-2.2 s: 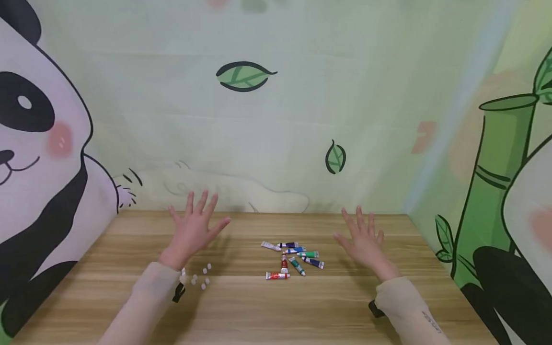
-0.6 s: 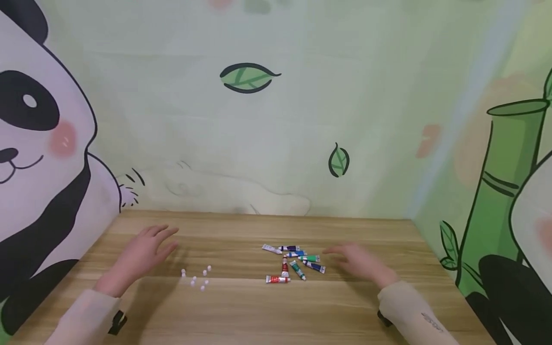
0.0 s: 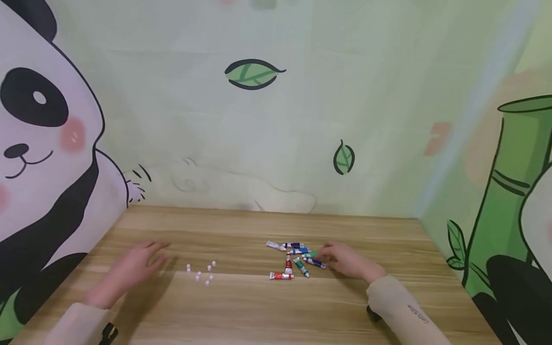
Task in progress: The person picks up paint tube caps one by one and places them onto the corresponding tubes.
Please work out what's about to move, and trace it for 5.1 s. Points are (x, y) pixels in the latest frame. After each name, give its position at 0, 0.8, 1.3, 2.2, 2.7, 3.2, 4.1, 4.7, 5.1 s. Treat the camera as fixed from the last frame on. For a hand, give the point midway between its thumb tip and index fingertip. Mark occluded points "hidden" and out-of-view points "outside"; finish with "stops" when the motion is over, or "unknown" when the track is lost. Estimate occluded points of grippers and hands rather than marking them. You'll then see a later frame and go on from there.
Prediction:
dark blue paint tube: (316, 263) (313, 263) (311, 261) (313, 262) (313, 262) (314, 262) (322, 263) (330, 265) (334, 265)
left hand: (177, 243) (184, 248) (191, 255) (197, 260) (196, 262) (193, 261) (189, 267) stops
right hand: (315, 255) (310, 257) (308, 259) (309, 258) (309, 258) (310, 258) (318, 260) (327, 262) (330, 262)

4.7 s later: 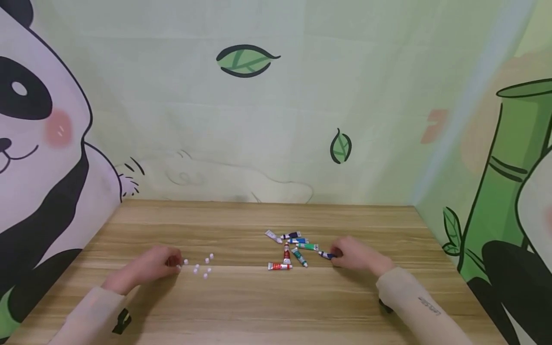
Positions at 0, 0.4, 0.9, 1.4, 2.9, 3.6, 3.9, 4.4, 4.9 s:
dark blue paint tube: (328, 256) (332, 256) (339, 247) (351, 219) (338, 185) (314, 184) (302, 187) (290, 192) (289, 194)
small white tube cap: (179, 266) (179, 265) (181, 255) (179, 225) (215, 173) (242, 173) (254, 177) (266, 187) (271, 191)
left hand: (187, 261) (187, 260) (187, 252) (186, 223) (218, 176) (242, 175) (253, 180) (265, 188) (268, 192)
right hand: (324, 253) (327, 253) (332, 245) (345, 220) (333, 188) (311, 187) (302, 190) (290, 194) (288, 195)

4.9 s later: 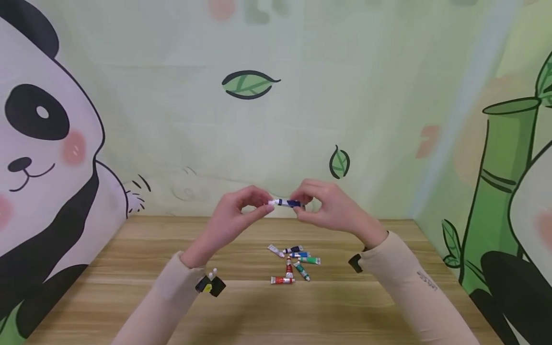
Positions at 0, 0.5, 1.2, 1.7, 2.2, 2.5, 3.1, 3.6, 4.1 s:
dark blue paint tube: (290, 203) (289, 206) (284, 210) (285, 211) (283, 213) (281, 320) stops
small white tube cap: (273, 202) (274, 204) (272, 208) (271, 212) (273, 210) (273, 210) (268, 214) (263, 222) (258, 229)
left hand: (270, 203) (271, 204) (271, 208) (271, 212) (272, 209) (272, 210) (268, 214) (263, 221) (259, 227)
right hand: (289, 206) (287, 207) (285, 211) (283, 208) (280, 209) (283, 209) (285, 216) (279, 257) (282, 293)

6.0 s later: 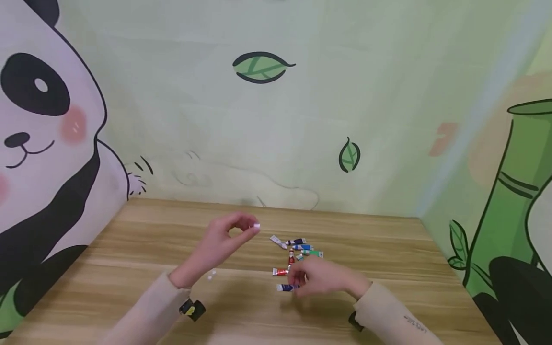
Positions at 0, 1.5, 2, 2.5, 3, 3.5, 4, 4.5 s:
dark blue paint tube: (288, 287) (316, 200) (314, 211) (314, 217) (317, 220) (312, 219) (314, 213) (315, 214)
small white tube cap: (257, 226) (270, 201) (280, 201) (285, 206) (286, 212) (283, 213) (285, 208) (283, 208)
left hand: (258, 223) (269, 201) (280, 201) (284, 207) stops
right hand: (289, 281) (302, 195) (296, 203) (293, 207) stops

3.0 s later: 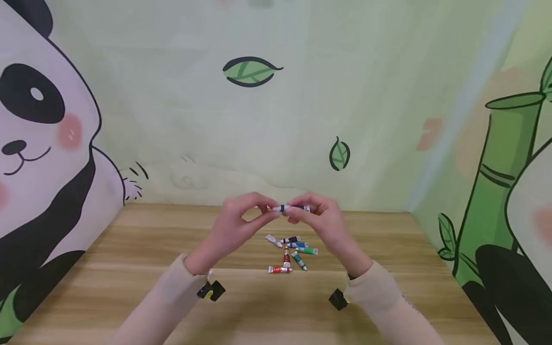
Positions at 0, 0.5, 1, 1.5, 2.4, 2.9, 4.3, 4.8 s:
dark blue paint tube: (296, 208) (293, 211) (295, 206) (294, 207) (295, 208) (288, 213) stops
small white tube cap: (277, 209) (274, 210) (276, 205) (275, 205) (275, 206) (269, 212) stops
left hand: (275, 209) (273, 209) (272, 205) (273, 206) (274, 205) (268, 212) stops
right hand: (284, 206) (280, 207) (282, 204) (282, 205) (281, 206) (278, 212) (292, 211) (295, 213)

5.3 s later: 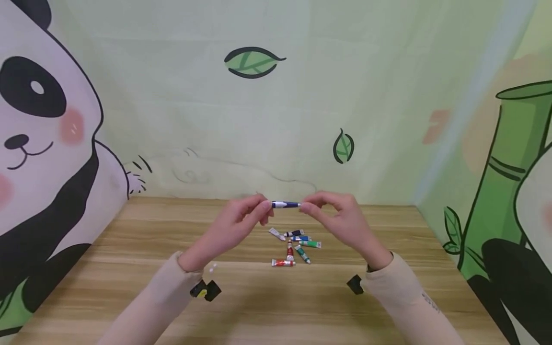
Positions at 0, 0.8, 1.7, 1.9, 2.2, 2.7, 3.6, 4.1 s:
dark blue paint tube: (287, 205) (282, 202) (338, 187) (344, 194) (351, 205) (354, 223) (355, 235) (355, 237)
small white tube cap: (269, 204) (266, 200) (326, 187) (332, 194) (339, 206) (342, 225) (344, 235) (343, 236)
left hand: (270, 210) (267, 203) (320, 184) (326, 191) (332, 204) (335, 222) (335, 231) (333, 231)
right hand: (296, 206) (290, 203) (340, 186) (346, 191) (350, 200) (352, 216) (353, 231) (353, 231)

